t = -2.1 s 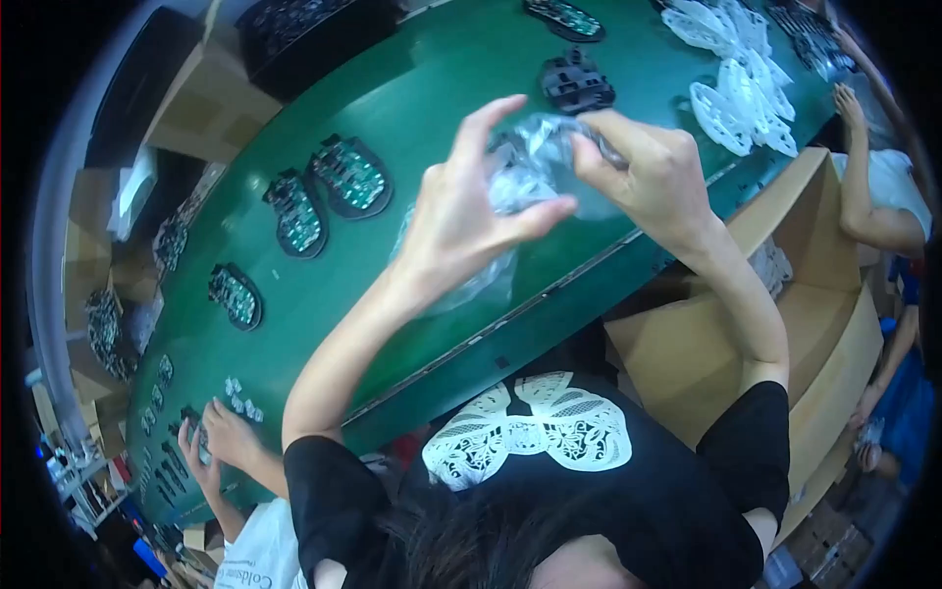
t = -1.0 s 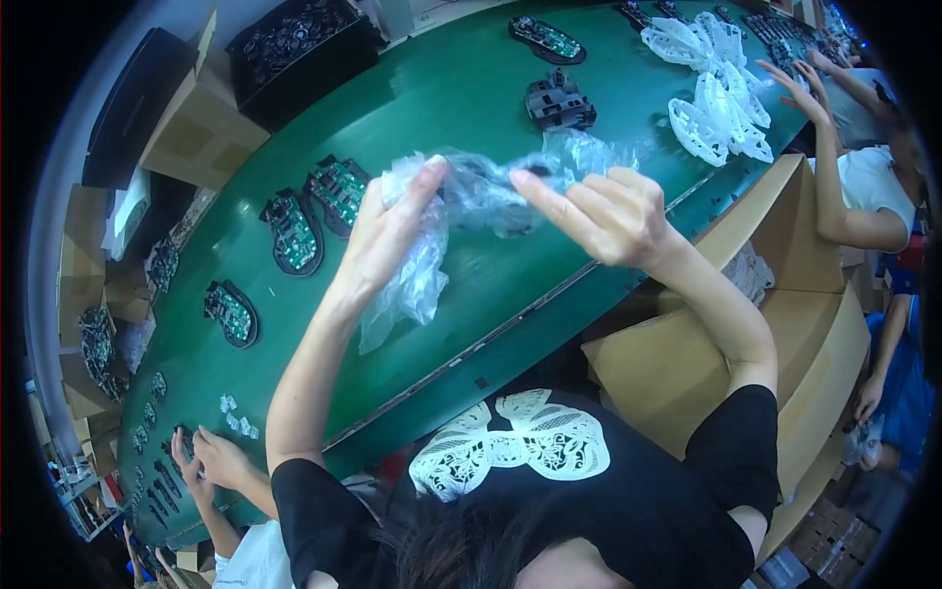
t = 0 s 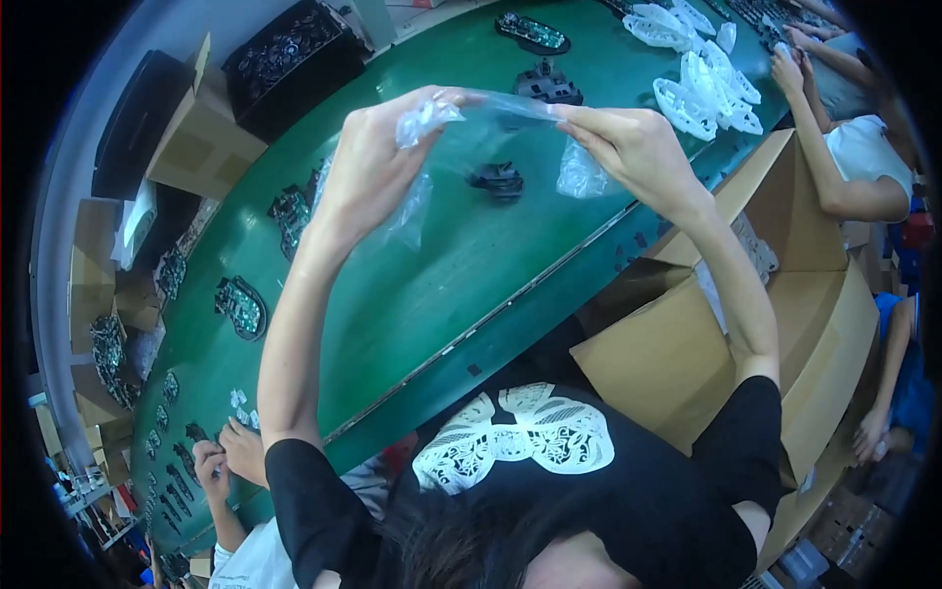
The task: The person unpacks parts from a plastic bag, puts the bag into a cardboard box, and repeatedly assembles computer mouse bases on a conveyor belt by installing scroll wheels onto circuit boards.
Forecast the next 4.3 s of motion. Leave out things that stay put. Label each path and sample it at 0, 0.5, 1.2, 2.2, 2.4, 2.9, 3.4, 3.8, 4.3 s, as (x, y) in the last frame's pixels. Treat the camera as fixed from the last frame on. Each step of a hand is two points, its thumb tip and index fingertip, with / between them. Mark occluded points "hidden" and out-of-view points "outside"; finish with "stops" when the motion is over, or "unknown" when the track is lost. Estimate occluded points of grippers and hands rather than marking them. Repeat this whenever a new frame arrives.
bunch of clear plastic bags: (427, 140) (440, 164) (504, 210) (485, 190) (456, 180) (456, 172) (432, 179) (443, 192) (479, 175)
small clear plastic bag: (586, 169) (587, 176) (543, 176) hidden hidden hidden hidden hidden hidden
left hand: (450, 111)/(461, 103) (475, 139)/(465, 104) (534, 216)/(514, 169) (503, 170)/(500, 155) (445, 153)/(444, 138) (477, 181)/(479, 146) (469, 199)/(476, 173) (491, 174)/(492, 160) (449, 124)/(464, 127)
right hand: (567, 134)/(549, 114) (568, 101)/(552, 100) (497, 99)/(465, 102) (529, 165)/(538, 151) (574, 123)/(557, 117) (503, 141)/(505, 125) (454, 195)/(455, 183) (450, 188)/(462, 172) (464, 191)/(481, 167)

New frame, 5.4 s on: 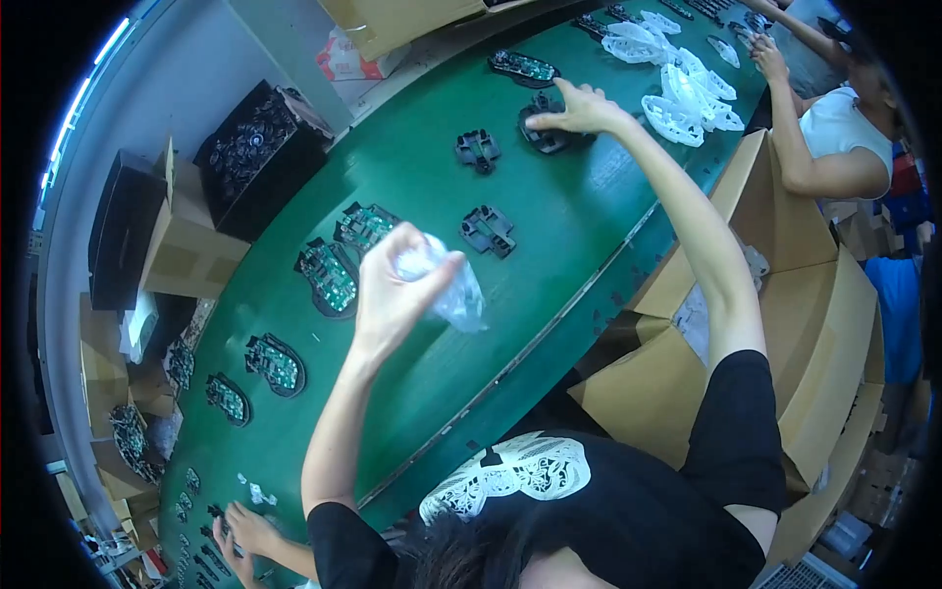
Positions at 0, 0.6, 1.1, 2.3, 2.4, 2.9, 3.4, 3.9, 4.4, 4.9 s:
bunch of clear plastic bags: (445, 280) (483, 272) (444, 250) (466, 216) (451, 236) (464, 265) (632, 264) (747, 465) (739, 445) (792, 436)
black plastic part: (487, 230) (502, 242) (459, 207) hidden hidden hidden hidden hidden hidden hidden
stack of black plastic parts: (551, 127) (534, 166) (520, 171) (704, 27) (733, 35) hidden hidden hidden hidden hidden
left hand: (450, 258)/(424, 264) (486, 264)/(498, 213) (457, 220)/(436, 192) (474, 177)/(453, 135) (454, 198)/(437, 160) (459, 214)/(451, 188) (632, 260)/(627, 207) (767, 402)/(802, 385) (822, 439)/(832, 436) (875, 417)/(879, 412)
right hand: (524, 131)/(549, 81) (507, 175)/(514, 132) (495, 187)/(492, 144) (710, 3)/(703, 14) (743, 13)/(731, 20) (736, 20)/(726, 15) (627, 292)/(618, 236) (751, 464)/(746, 456) (752, 437)/(751, 418) (802, 440)/(804, 429)

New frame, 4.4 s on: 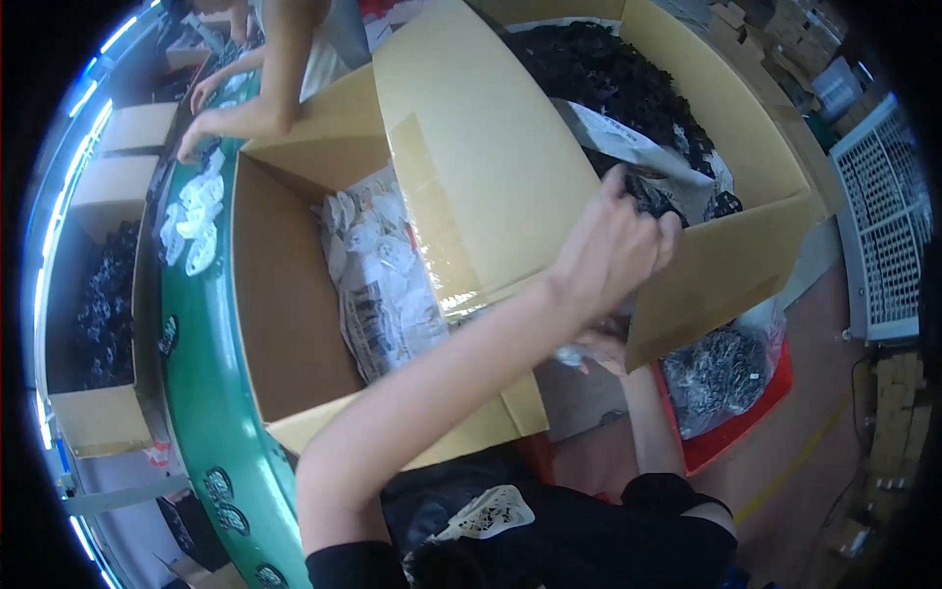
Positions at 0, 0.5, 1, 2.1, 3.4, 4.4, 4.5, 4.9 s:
bunch of clear plastic bags: (571, 353) (631, 258) hidden hidden hidden hidden hidden hidden
cardboard box of black parts: (648, 147) (646, 137) (675, 141) (653, 169) hidden hidden hidden hidden
left hand: (625, 257)/(638, 229) (648, 134)/(647, 118) (646, 84)/(643, 66) (670, 229)/(661, 225) (246, 544)/(234, 534) outside stops
right hand: (571, 335)/(558, 312) (644, 247)/(637, 231) (553, 219)/(555, 211) (587, 291)/(588, 286) (428, 536)/(434, 538) (213, 537)/(199, 524) (211, 535)/(197, 525) (195, 541)/(186, 525)

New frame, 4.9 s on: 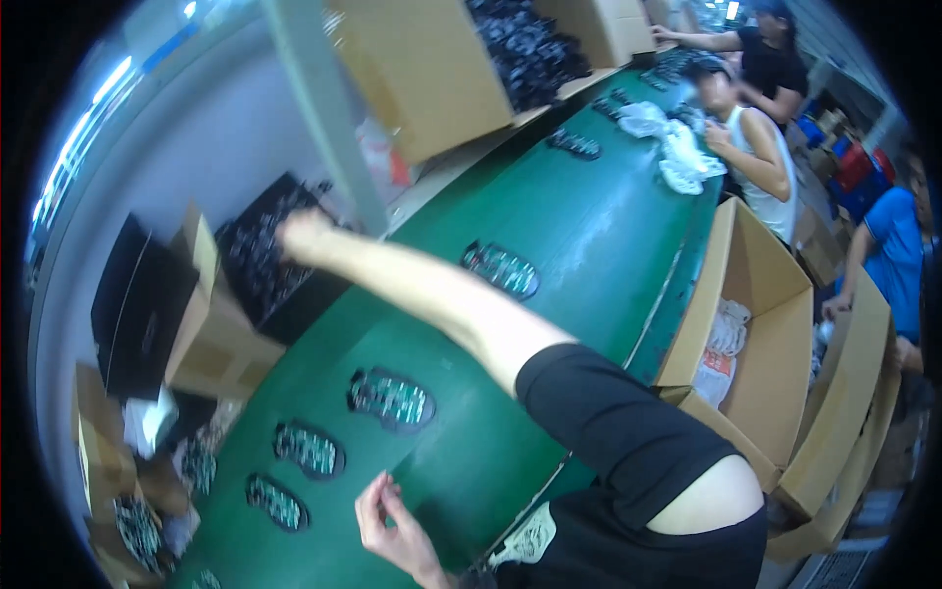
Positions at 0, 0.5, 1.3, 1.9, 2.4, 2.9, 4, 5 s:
mouse base with circuit board: (455, 314) (455, 314) (455, 314) (455, 314) (454, 294) (542, 348) (521, 409) (531, 406)
scroll wheel: hidden hidden hidden (422, 448) (525, 346) (619, 318) (496, 399) (513, 394)
left hand: (380, 489)/(379, 479) (378, 492)/(374, 480) (354, 535)/(302, 524) (342, 551)/(299, 540) (484, 341)/(471, 298) (560, 383)/(549, 338) (512, 464)/(516, 412) (510, 456)/(528, 413)
right hand: (276, 268)/(290, 246) (261, 227)/(277, 218) (394, 511)/(379, 496) (463, 437)/(427, 427) (527, 362)/(511, 349) (623, 317)/(609, 306) (521, 400)/(485, 390) (560, 388)/(526, 381)

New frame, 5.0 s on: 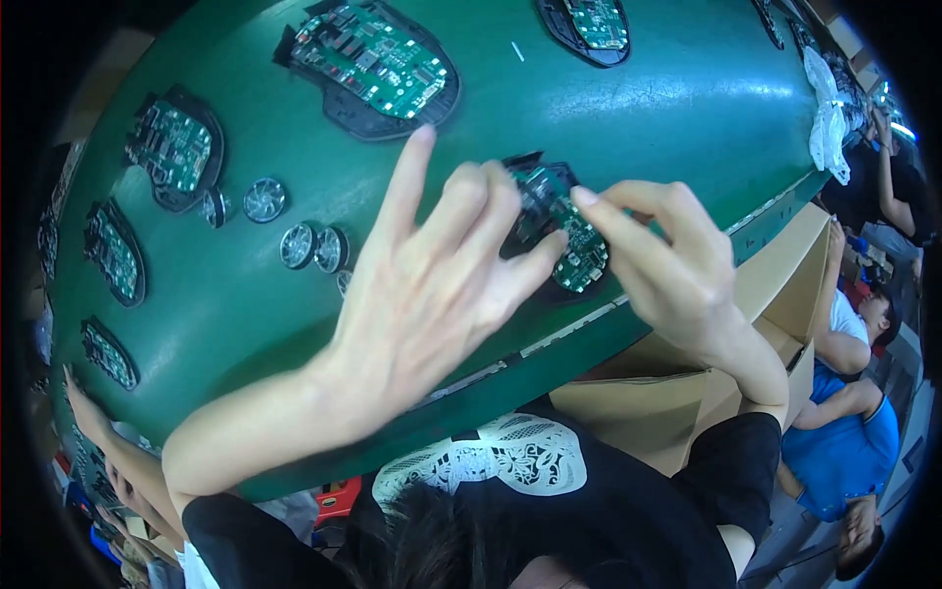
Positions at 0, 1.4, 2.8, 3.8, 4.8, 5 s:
mouse base with circuit board: (556, 228) (578, 228) outside stops
mouse base with circuit board: (589, 22) (589, 22) (567, 287) (502, 274) (513, 282) (503, 287)
scroll wheel: (330, 249) (330, 249) (330, 249) (497, 235) (505, 240) (494, 241)
left hand: (473, 284)/(548, 236) (539, 198)/(640, 112) (541, 326)/(571, 246) (450, 352)/(506, 286) stops
right hand: (614, 231)/(589, 187) (586, 289)/(608, 246) (379, 232)/(380, 175) (514, 277)/(541, 242) (547, 296)/(513, 252) (552, 285)/(511, 218)

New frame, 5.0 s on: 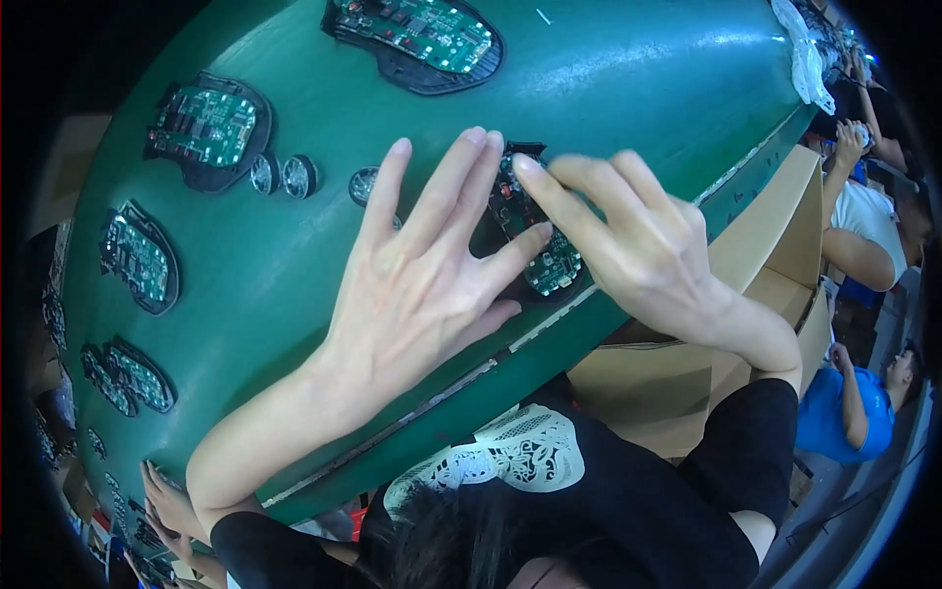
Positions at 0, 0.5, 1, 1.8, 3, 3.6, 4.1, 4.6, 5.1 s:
mouse base with circuit board: (533, 224) (528, 216) (523, 216) (605, 92) outside outside outside outside hidden
mouse base with circuit board: (417, 35) (417, 35) (417, 35) (442, 23) (427, 287) (471, 279) (480, 275) (478, 274) (481, 292)
scroll wheel: (515, 191) (490, 209) (489, 211) (567, 79) hidden hidden hidden hidden hidden
scroll wheel: (419, 218) (419, 218) (419, 218) (419, 218) (467, 179) (437, 243) (457, 245) (457, 246) hidden
left hand: (490, 304)/(533, 231) (455, 297)/(524, 237) (459, 299)/(529, 235) (449, 73)/outside (437, 352)/(436, 258) (437, 356)/(475, 287) (441, 360)/(483, 291) (445, 360)/(485, 293) (443, 359)/(476, 296)
right hand: (574, 221)/(532, 160) (581, 260)/(590, 240) (564, 275)/(567, 253) (596, 178)/(595, 130) (463, 211)/(457, 177) (498, 256)/(399, 231) (510, 265)/(440, 227) (498, 273)/(456, 227) (474, 257)/(445, 228)

